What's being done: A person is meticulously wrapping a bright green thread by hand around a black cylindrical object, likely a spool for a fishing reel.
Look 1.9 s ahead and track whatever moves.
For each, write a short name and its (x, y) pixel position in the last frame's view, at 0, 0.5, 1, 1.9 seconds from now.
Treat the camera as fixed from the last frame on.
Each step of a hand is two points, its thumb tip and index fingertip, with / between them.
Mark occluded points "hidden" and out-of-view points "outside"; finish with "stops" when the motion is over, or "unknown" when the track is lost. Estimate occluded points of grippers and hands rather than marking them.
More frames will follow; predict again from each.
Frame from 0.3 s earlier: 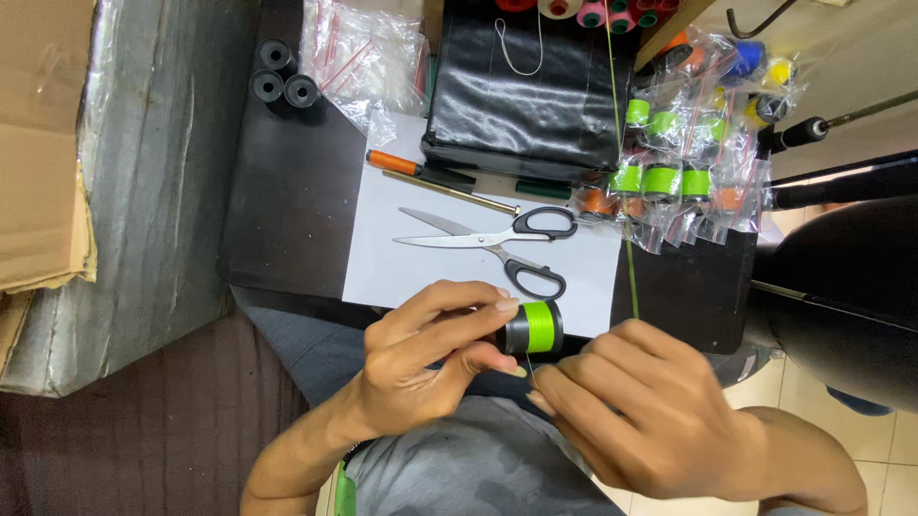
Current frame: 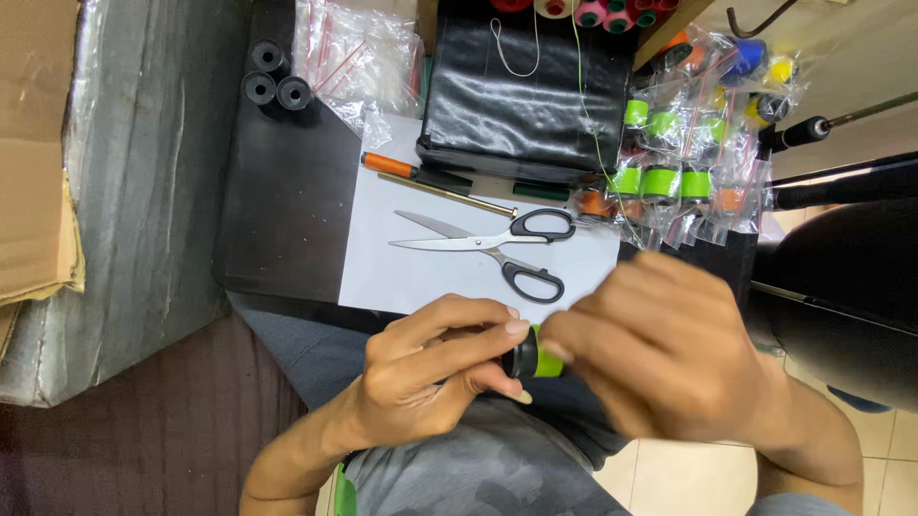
black spool wound with green thread: (536, 353) (534, 313) (535, 313) (523, 303)
bright green thread strand: (620, 212) (594, 156) (662, 232) (635, 271)
left hand: (515, 361)/(514, 330) (515, 340)/(503, 294) (518, 336)/(507, 287) (499, 327)/(491, 275)
right hand: (553, 342)/(557, 330) (533, 332)/(544, 335) (558, 357)/(563, 345) (534, 382)/(537, 372)

